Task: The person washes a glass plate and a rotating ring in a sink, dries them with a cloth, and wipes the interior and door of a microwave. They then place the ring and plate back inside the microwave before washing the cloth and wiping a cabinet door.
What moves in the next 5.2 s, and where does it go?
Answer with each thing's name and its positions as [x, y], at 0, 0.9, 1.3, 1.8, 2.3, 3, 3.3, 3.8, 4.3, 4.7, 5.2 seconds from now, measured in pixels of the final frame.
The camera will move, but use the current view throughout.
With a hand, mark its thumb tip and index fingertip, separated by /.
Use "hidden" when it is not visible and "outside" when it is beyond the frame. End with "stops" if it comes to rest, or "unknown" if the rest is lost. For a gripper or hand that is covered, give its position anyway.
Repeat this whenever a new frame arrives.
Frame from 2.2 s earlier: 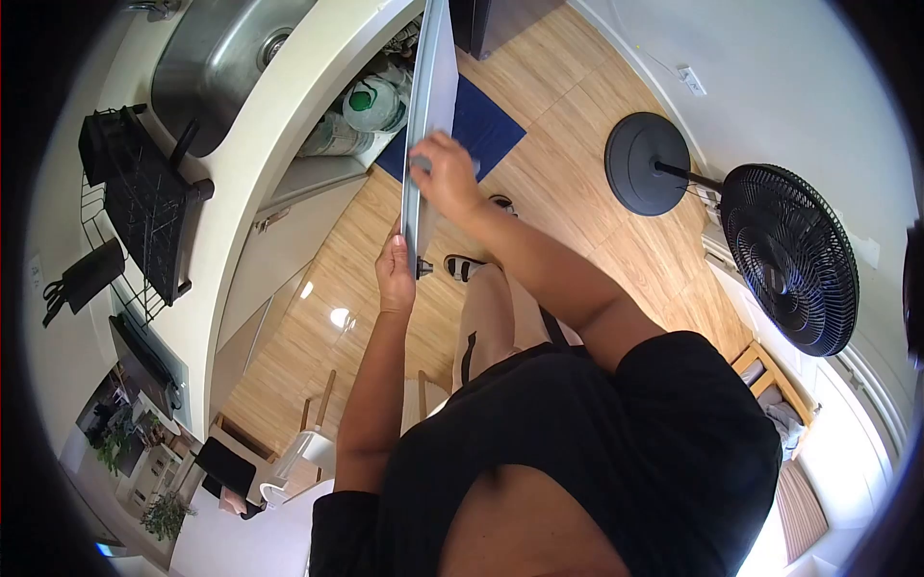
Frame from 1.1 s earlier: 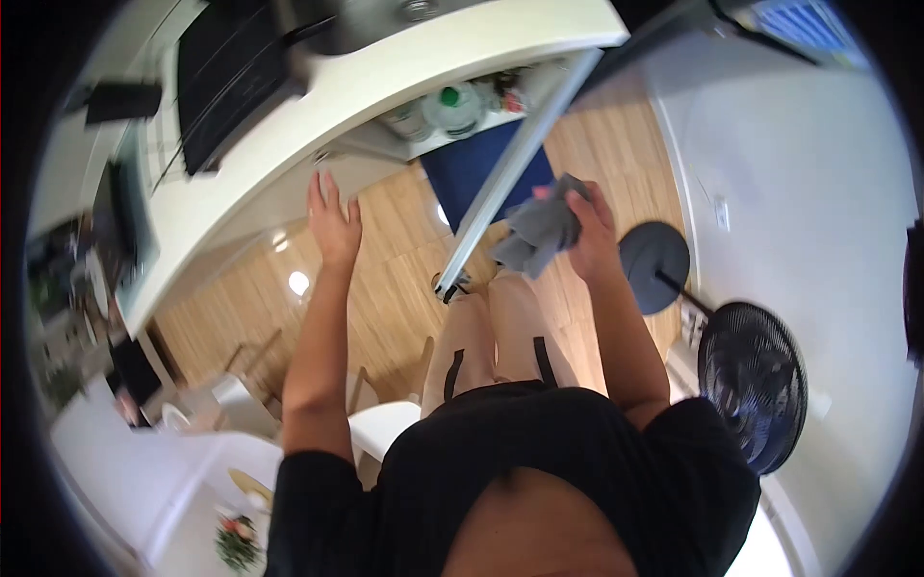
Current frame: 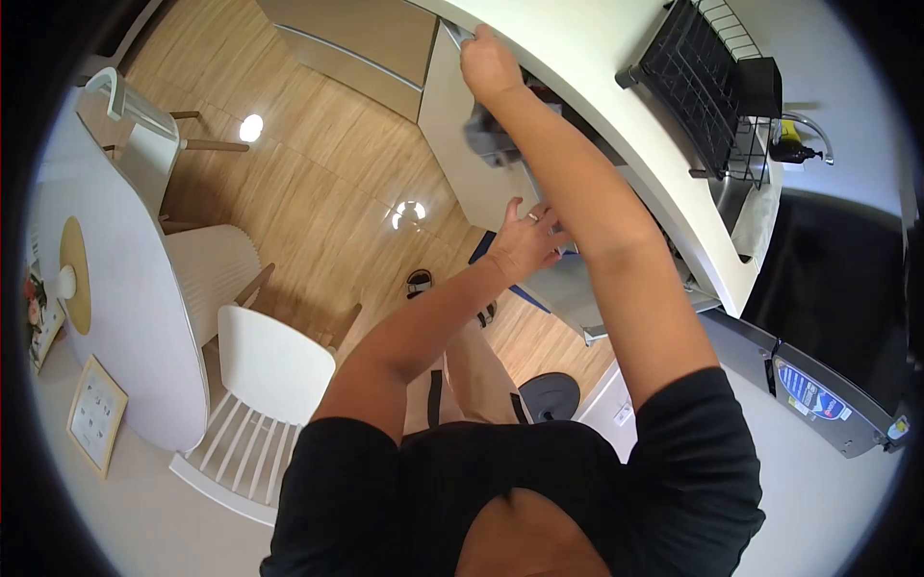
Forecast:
gray cleaning cloth: [491, 137] [554, 277] [594, 311] [616, 318] [594, 267] [601, 232] [604, 218] [608, 198] [628, 222] [617, 223] [626, 216]
cabinet door with metal trim: [469, 151] [484, 146] [413, 153] [410, 133] stops
left hand: [557, 255]/[566, 238] [570, 176]/[563, 165] [548, 229]/[544, 198] [600, 302]/[611, 301] [600, 266]/[612, 260] [608, 164]/[618, 155] [602, 151]/[610, 139] [613, 154]/[618, 140] [621, 200]/[621, 184] [597, 205]/[595, 200] [627, 207]/[633, 186]
right hand: [470, 57]/[471, 55] [585, 271]/[587, 260] [613, 307]/[615, 301] [626, 335]/[633, 333] [600, 282]/[603, 276] [653, 193]/[653, 187] [653, 179]/[651, 173] [649, 191]/[648, 185] [641, 193]/[642, 189] [651, 234]/[655, 228] [643, 231]/[652, 227]

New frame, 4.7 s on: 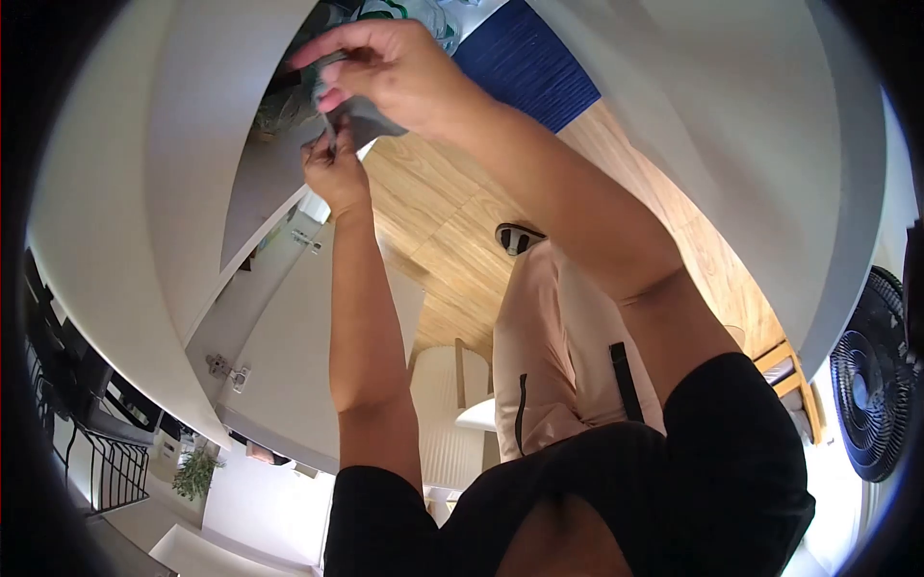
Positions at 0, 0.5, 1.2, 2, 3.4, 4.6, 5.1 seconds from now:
gray cleaning cloth: [354, 115] [316, 131] [286, 114] [321, 82] hidden hidden hidden
cabinet door with metal trim: [736, 144] [736, 144] [736, 144] [736, 144] [408, 53] [336, 110] [338, 109]
cabinet door with metal trim: [310, 353] [310, 353] [310, 353] [310, 353] [266, 308] [249, 349] [249, 349]
left hand: [343, 123]/[337, 120] [279, 183]/[235, 181] [266, 120]/[217, 108] [358, 261]/[322, 244] [254, 326]/[270, 289] [269, 253]/[262, 288] [263, 260]/[277, 243]
right hand: [327, 79]/[304, 71] [338, 83]/[312, 68] [252, 75]/[241, 65] [606, 201]/[595, 181] [267, 282]/[281, 250] [247, 319]/[274, 313] [272, 317]/[299, 304]

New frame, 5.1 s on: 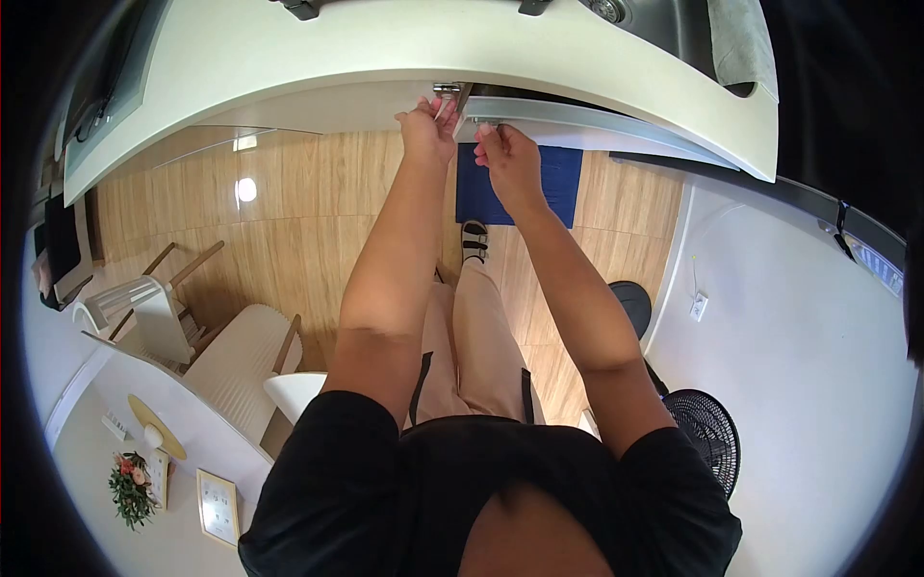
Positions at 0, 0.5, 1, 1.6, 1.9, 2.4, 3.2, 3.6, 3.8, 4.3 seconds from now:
cabinet door with metal trim: [585, 127] [598, 129] [598, 123] [588, 125] [593, 126] [597, 127] [596, 129] [595, 130] [597, 133] [605, 132]
left hand: [424, 96]/[419, 100] [466, 100]/[389, 97] [426, 93]/[389, 111] [396, 92]/[368, 109] [430, 96]/[373, 103] [465, 101]/[382, 100] [454, 101]/[372, 93] [459, 115]/[395, 93] [456, 120]/[424, 94] [485, 105]/[445, 89]
right hand: [480, 128]/[478, 143] [488, 127]/[488, 143] [485, 113]/[491, 133] [483, 89]/[482, 97] [481, 88]/[486, 88] [479, 90]/[485, 94] [479, 88]/[486, 100] [483, 89]/[495, 108] [483, 89]/[494, 108] [488, 87]/[503, 118]

